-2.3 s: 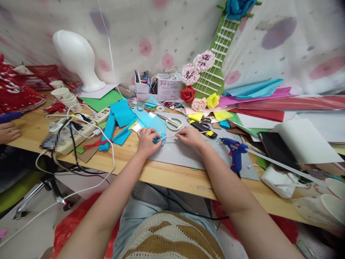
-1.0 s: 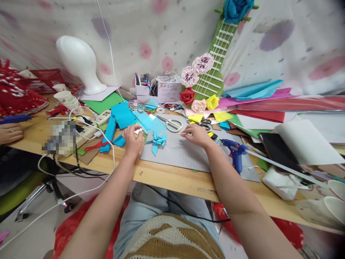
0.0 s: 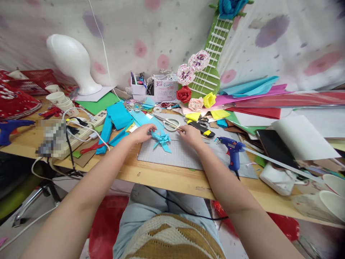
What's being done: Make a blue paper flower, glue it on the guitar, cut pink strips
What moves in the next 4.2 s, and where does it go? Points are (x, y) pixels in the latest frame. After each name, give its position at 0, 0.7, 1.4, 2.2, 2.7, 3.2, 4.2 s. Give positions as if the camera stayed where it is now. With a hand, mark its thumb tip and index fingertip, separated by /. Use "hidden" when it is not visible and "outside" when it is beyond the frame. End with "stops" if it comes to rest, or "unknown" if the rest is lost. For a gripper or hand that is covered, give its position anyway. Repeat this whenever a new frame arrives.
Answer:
blue paper flower: (162, 140) (170, 144) (174, 143) (176, 142) (170, 128) (169, 131) (170, 132)
thin wooden stick: (176, 128) (174, 127) (176, 127) (175, 126) (172, 130) (175, 130) (176, 137)
left hand: (150, 136)/(155, 131) (163, 135)/(158, 139) (172, 147)/(167, 145) (171, 146)/(169, 144) (168, 136)/(165, 131) (166, 136)/(163, 131) (163, 143)/(168, 130)
right hand: (179, 131)/(177, 131) (177, 132)/(175, 132) (178, 131)/(177, 130) (179, 129)/(177, 129) (171, 136)/(175, 134) (177, 134)/(177, 132) (175, 138)/(173, 138)

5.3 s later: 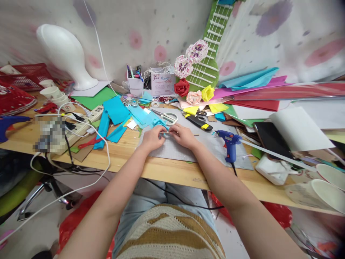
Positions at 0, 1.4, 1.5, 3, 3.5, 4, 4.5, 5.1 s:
left hand: (162, 137)/(167, 132) (161, 131)/(160, 131) (161, 131)/(160, 132) (160, 132)/(161, 128) (161, 131)/(161, 132) (161, 132)/(161, 133) (161, 131)/(160, 130) (159, 131)/(161, 129)
right hand: (172, 133)/(169, 133) (166, 132)/(167, 132) (165, 133)/(167, 131) (163, 129)/(167, 130) stops

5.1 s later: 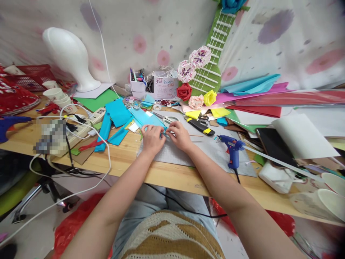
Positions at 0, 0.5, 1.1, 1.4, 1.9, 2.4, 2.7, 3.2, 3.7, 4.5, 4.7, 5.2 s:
left hand: (161, 134)/(163, 132) (165, 134)/(164, 134) (163, 134)/(162, 137) (163, 134)/(163, 137) (162, 136)/(162, 135) (162, 136)/(164, 136) (163, 135)/(163, 135) (163, 137)/(163, 138) (164, 137)/(161, 137) (168, 136)/(163, 136) (165, 134)/(164, 136) (166, 133)/(162, 133)

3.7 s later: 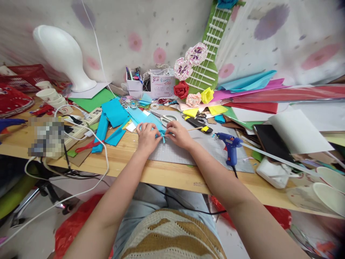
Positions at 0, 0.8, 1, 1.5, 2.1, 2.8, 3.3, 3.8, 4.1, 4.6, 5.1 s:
left hand: (161, 136)/(159, 136) (166, 135)/(161, 135) (163, 133)/(162, 135) (164, 132)/(160, 132) (163, 135)/(161, 136) (163, 136)/(162, 135) (162, 135)/(161, 135) (161, 134)/(162, 134) (166, 134)/(163, 128) (164, 132)/(163, 134) (161, 132)/(160, 131)
right hand: (165, 135)/(166, 135) (166, 132)/(167, 133) (165, 130)/(167, 131) (166, 132)/(167, 133) (166, 134)/(167, 135) (167, 134)/(166, 136) (167, 134)/(167, 135) (167, 132)/(167, 134) (169, 128)/(168, 129) (167, 128)/(167, 130) (167, 132)/(166, 133)

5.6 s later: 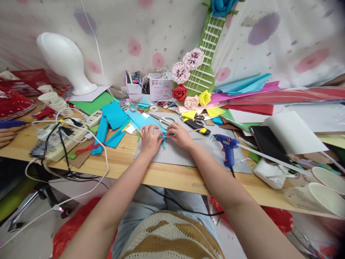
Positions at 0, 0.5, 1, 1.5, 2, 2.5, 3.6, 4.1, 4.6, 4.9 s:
blue paper flower: (163, 135) (163, 136) (164, 136) (164, 136) (163, 134) (162, 134) (163, 134) (164, 134) (153, 133) (156, 134)
thin wooden stick: (174, 135) (174, 134) (173, 135) (173, 135) (173, 134) (173, 134) (172, 134) (173, 133) (173, 130) (167, 130)
left hand: (163, 138)/(162, 136) (159, 138)/(161, 135) (164, 139)/(163, 137) (163, 137)/(163, 138) (162, 137)/(162, 138) (160, 137)/(162, 136) (161, 136)/(162, 137) (159, 135)/(162, 135) (142, 133)/(148, 128) (153, 137)/(153, 130)
right hand: (167, 136)/(166, 137) (168, 136)/(167, 137) (168, 137)/(166, 138) (166, 135)/(166, 137) (165, 135)/(164, 138) (165, 135)/(164, 137) (166, 135)/(164, 138) (169, 134)/(165, 133) (176, 130)/(174, 130) (169, 133)/(166, 133)

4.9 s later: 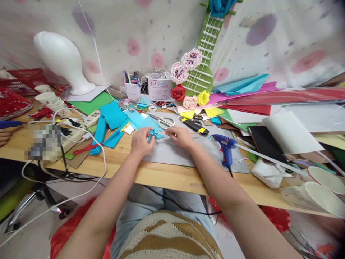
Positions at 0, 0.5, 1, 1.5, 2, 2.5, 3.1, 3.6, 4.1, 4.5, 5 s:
blue paper flower: (155, 135) (154, 135) (152, 131) (161, 126) (155, 133) (161, 133) (159, 130) stops
left hand: (151, 137)/(152, 130) (148, 141)/(152, 132) (148, 135)/(147, 129) (159, 135)/(157, 124) (150, 139)/(150, 127) (156, 141)/(158, 129) (159, 140)/(162, 138) (157, 137)/(160, 133) (158, 136)/(160, 130) (154, 136)/(161, 132) (154, 136)/(160, 132)
right hand: (167, 133)/(164, 133) (168, 131)/(166, 132) (167, 131)/(164, 131) (162, 135)/(164, 125) (163, 138)/(159, 133) (166, 137)/(166, 137) (164, 137)/(163, 138) (164, 135)/(163, 135) (165, 134)/(160, 134) (162, 135)/(160, 136) (159, 135)/(160, 135)

